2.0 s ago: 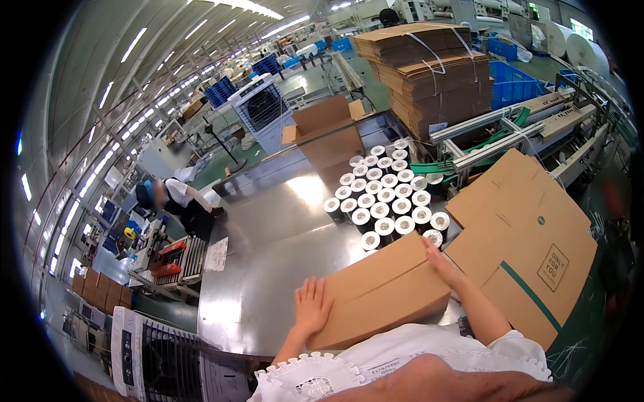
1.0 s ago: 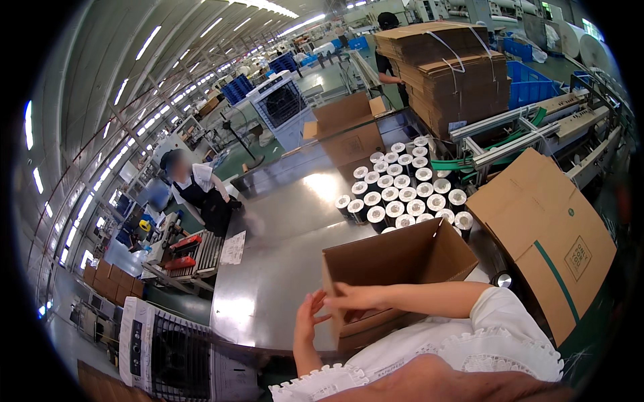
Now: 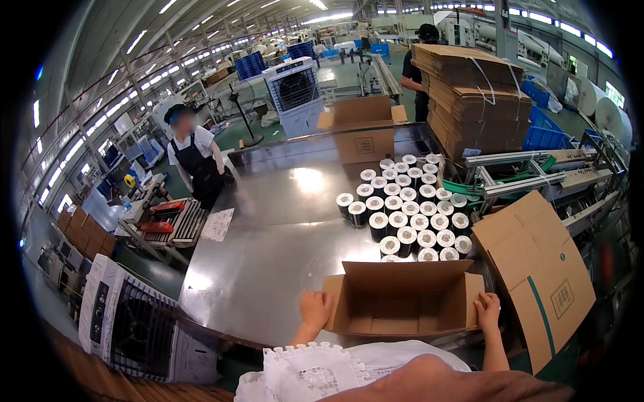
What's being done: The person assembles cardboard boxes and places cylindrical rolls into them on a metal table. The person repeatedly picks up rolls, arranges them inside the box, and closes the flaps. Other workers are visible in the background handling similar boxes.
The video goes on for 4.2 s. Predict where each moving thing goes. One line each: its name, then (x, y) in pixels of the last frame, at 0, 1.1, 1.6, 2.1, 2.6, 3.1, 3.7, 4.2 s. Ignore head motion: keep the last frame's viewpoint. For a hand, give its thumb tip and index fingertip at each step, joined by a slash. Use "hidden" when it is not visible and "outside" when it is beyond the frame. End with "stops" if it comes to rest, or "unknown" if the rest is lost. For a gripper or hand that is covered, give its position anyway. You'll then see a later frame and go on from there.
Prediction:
brown cardboard box: (402, 299) (401, 312) (384, 295) stops
pair of blue-wrapped rolls: hidden (381, 260) (378, 266) (353, 233) (334, 322) (340, 311) stops
pair of blue-wrapped rolls: hidden (436, 260) (436, 269) (459, 228) (378, 320) (363, 308) stops
pair of blue-wrapped rolls: hidden (401, 252) (401, 252) (401, 252) (401, 252) (401, 252) (392, 266) (366, 247)
pair of blue-wrapped rolls: hidden (450, 245) (450, 245) (450, 245) (450, 245) (450, 245) (449, 258) (458, 228)
left hand: (331, 297)/(321, 291) (391, 291)/(383, 298) (384, 275)/(383, 267) (338, 234)/(340, 235) (338, 327)/(336, 323) (390, 257)/(390, 251) (400, 272)/(393, 266) (354, 243)/(361, 241)
right hand: (474, 302)/(482, 294) (452, 305)/(453, 308) (427, 279)/(444, 270) (463, 244)/(471, 226) (382, 330)/(377, 312) (365, 297)/(358, 292) (438, 257)/(457, 254) (465, 235)/(473, 222)

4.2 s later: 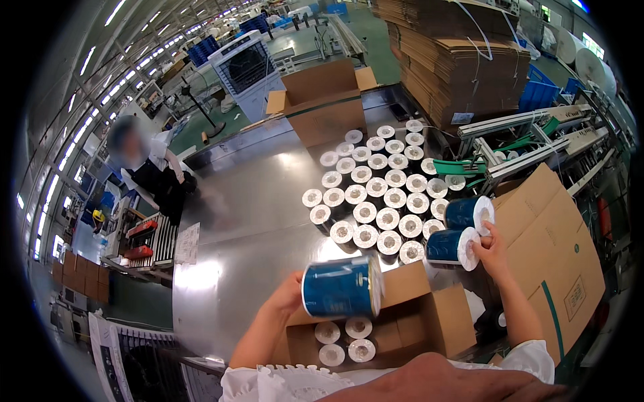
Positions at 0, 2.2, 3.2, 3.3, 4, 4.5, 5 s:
pair of blue-wrapped rolls: (460, 231) (398, 328) (398, 328) (398, 328) (398, 328) hidden hidden
pair of blue-wrapped rolls: hidden (366, 349) hidden hidden (335, 343) (335, 343) hidden
pair of blue-wrapped rolls: hidden (378, 244) (380, 248) (378, 249) (366, 337) (371, 341) hidden
pair of blue-wrapped rolls: hidden (400, 228) (398, 231) (398, 231) (384, 274) (401, 335) (406, 326)
left hand: (327, 283)/(336, 275) (310, 358)/(312, 350) (386, 259)/(385, 249) (383, 261)/(382, 251) (378, 339)/(376, 330) (370, 351)/(377, 341) (416, 245)/(427, 236)
right hand: (471, 245)/(480, 224) (371, 364)/(363, 340) (403, 245)/(396, 221) (402, 244)/(395, 222) (420, 299)/(408, 265) (394, 343)/(397, 337) (452, 280)/(442, 258)

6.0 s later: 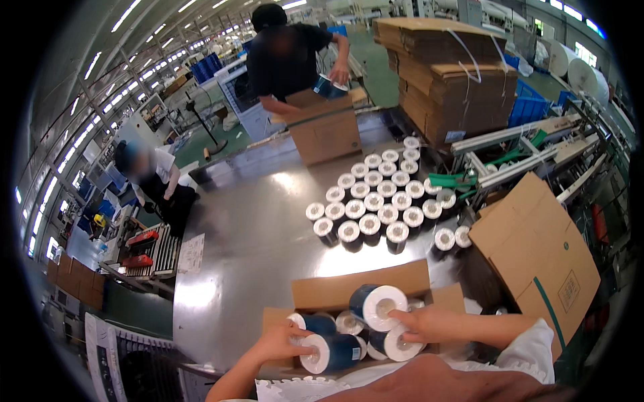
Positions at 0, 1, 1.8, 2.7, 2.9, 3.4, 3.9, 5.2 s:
brown cardboard box: (362, 320) (362, 320) (362, 320) (356, 328) (357, 331) (350, 331) (318, 349) (160, 291)
brown cardboard box: (535, 256) (535, 256) (535, 256) (535, 256) (535, 256) (535, 256) (535, 256) (542, 267)
pair of blue-wrapped rolls: (324, 344) hidden (310, 327) (310, 327) (310, 327) hidden hidden hidden
pair of blue-wrapped rolls: (387, 322) (361, 330) (361, 330) (361, 330) (361, 330) hidden hidden hidden
pair of blue-wrapped rolls: (360, 229) (362, 220) (365, 343) (349, 376) (349, 376) (349, 376) hidden hidden
pair of blue-wrapped rolls: (454, 238) (457, 244) (426, 263) (414, 321) (414, 321) hidden hidden hidden
left hand: (308, 350)/(310, 336) (364, 231)/(350, 230) (377, 336)/(380, 323) (301, 331)/(276, 307) (303, 351)/(277, 331) (354, 293)/(342, 279) (389, 342)/(371, 322) (410, 352)/(403, 336)
right hand: (407, 335)/(395, 309) (446, 249)/(467, 244) (448, 288)/(447, 257) (441, 312)/(454, 286) (442, 301)/(453, 296) (420, 311)/(434, 288) (400, 316)/(401, 306) (478, 292)/(478, 270)

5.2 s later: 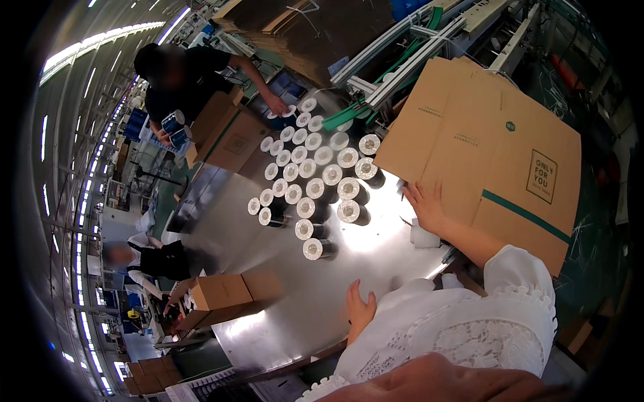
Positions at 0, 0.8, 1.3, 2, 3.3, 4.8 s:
brown cardboard box: (488, 156) (397, 153) (252, 324) (296, 327) (308, 292) (303, 311)
left hand: (373, 294)/(359, 281) (381, 274)/(386, 265) (271, 338)/(257, 337) (253, 312)/(252, 303) (305, 331)/(309, 333) (307, 321)/(311, 316)
right hand: (422, 210)/(410, 189) (422, 267)/(415, 249) (338, 285)/(338, 278) (357, 296)/(342, 305) (348, 244)/(350, 225) (291, 297)/(288, 285)

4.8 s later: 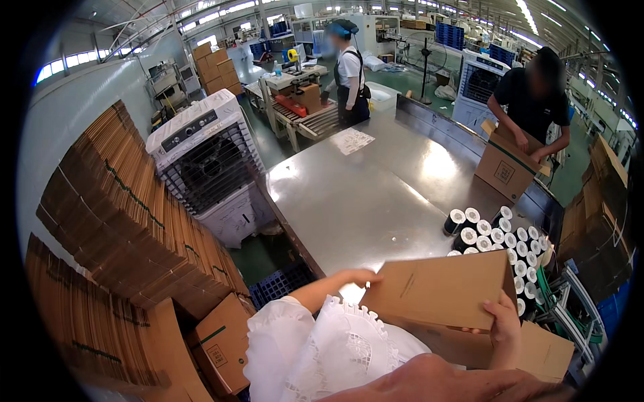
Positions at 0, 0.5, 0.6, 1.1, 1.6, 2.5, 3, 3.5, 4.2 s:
brown cardboard box: (443, 299) (441, 300) (446, 298) (451, 321) (445, 314) (436, 314) (418, 327) (436, 308) (436, 308)
pair of blue-wrapped rolls: hidden hidden hidden hidden hidden hidden (448, 267) (443, 267) (440, 248)
pair of blue-wrapped rolls: hidden hidden hidden hidden hidden hidden (483, 317) (478, 323) (518, 309)
left hand: (383, 279)/(380, 278) (413, 267)/(405, 262) (408, 265)/(401, 260) (402, 272)/(394, 265) (416, 268)/(414, 255) (430, 250)/(418, 254) (422, 305)/(408, 304) (434, 279)/(446, 270) (442, 251)/(440, 242)
right hand: (486, 301)/(481, 289) (424, 305)/(429, 291) (463, 326)/(485, 306) (479, 377)/(487, 375) (454, 363)/(463, 362) (491, 316)/(487, 324) (451, 342)/(450, 340) (466, 330)/(484, 329) (514, 322)/(526, 317)

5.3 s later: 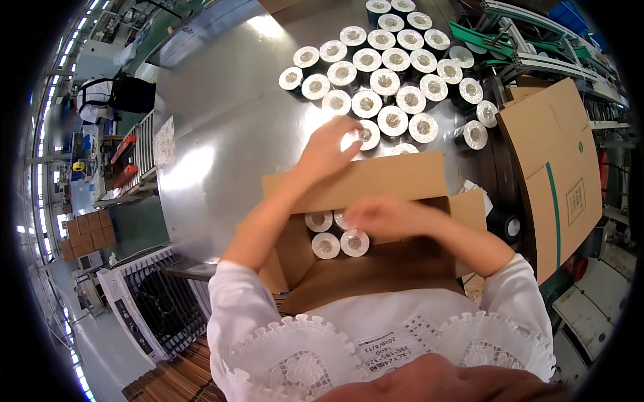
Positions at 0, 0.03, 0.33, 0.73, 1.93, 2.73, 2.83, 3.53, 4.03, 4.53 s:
pair of blue-wrapped rolls: (365, 120) (365, 120) (365, 123) (352, 126) (372, 218) (372, 218) (372, 218) (372, 218) (372, 218) hidden
pair of blue-wrapped rolls: (414, 141) (414, 141) (413, 147) (438, 129) (403, 214) stops
pair of blue-wrapped rolls: hidden hidden hidden hidden (376, 124) (309, 137) (300, 229) (292, 239) (292, 239) hidden
pair of blue-wrapped rolls: (480, 125) (480, 125) (480, 125) (480, 125) (483, 132) (479, 129) (487, 119) (322, 235) (326, 237) hidden
pair of blue-wrapped rolls: hidden hidden hidden hidden hidden hidden hidden (315, 103) (312, 117) (357, 240)
pair of blue-wrapped rolls: hidden hidden hidden hidden hidden hidden hidden (433, 99) (432, 103) (452, 88)
left hand: (358, 155)/(361, 145) (355, 139)/(359, 126) (363, 136)/(374, 124) (349, 131)/(344, 119) (382, 131)/(387, 124) (288, 129)/(296, 117) (283, 195)/(293, 189) (311, 140)/(316, 118) (316, 126)/(315, 114) (322, 217)/(332, 211)
right hand: (363, 217)/(359, 210) (373, 181)/(367, 176) (415, 163)/(425, 134) (445, 143)/(449, 123) (476, 153)/(495, 132) (488, 166)/(494, 135) (495, 169)/(506, 140) (322, 253)/(316, 229) (432, 121)/(443, 98) (461, 115)/(469, 84)

